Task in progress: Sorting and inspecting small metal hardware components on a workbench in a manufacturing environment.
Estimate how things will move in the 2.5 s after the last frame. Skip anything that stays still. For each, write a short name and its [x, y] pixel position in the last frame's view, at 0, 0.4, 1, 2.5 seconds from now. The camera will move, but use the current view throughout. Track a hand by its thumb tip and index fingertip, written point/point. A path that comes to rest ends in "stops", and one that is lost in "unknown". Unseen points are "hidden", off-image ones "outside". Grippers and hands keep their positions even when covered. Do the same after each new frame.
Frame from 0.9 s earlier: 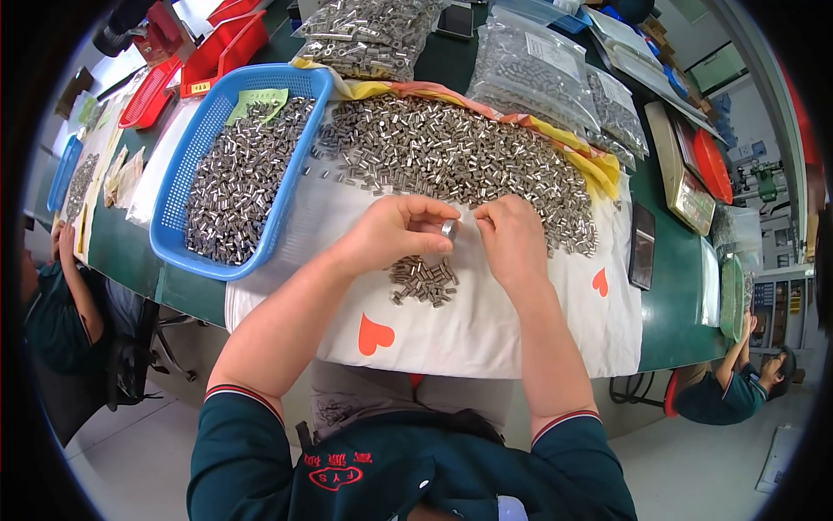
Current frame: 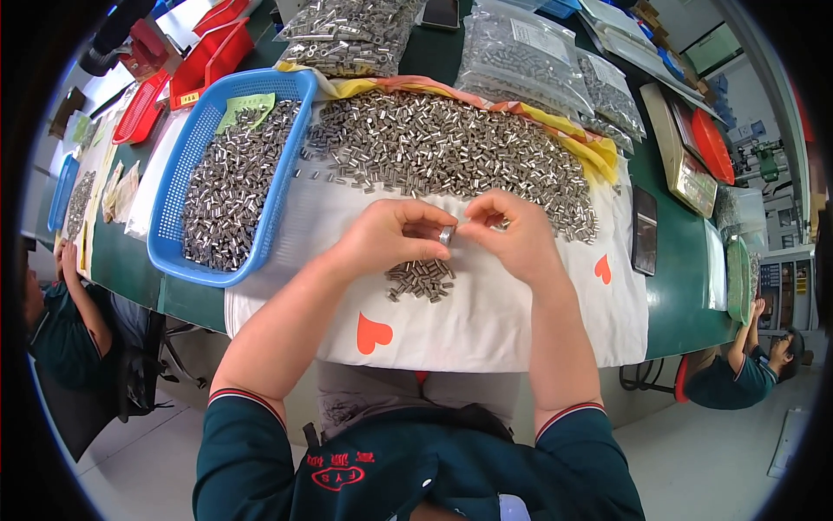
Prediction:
silver metal ring gauge: [446, 236] [450, 248] [443, 218] [441, 218]
left hand: [446, 254]/[453, 225] [445, 269]/[457, 240] [441, 233]/[446, 207] [439, 239]/[449, 208]

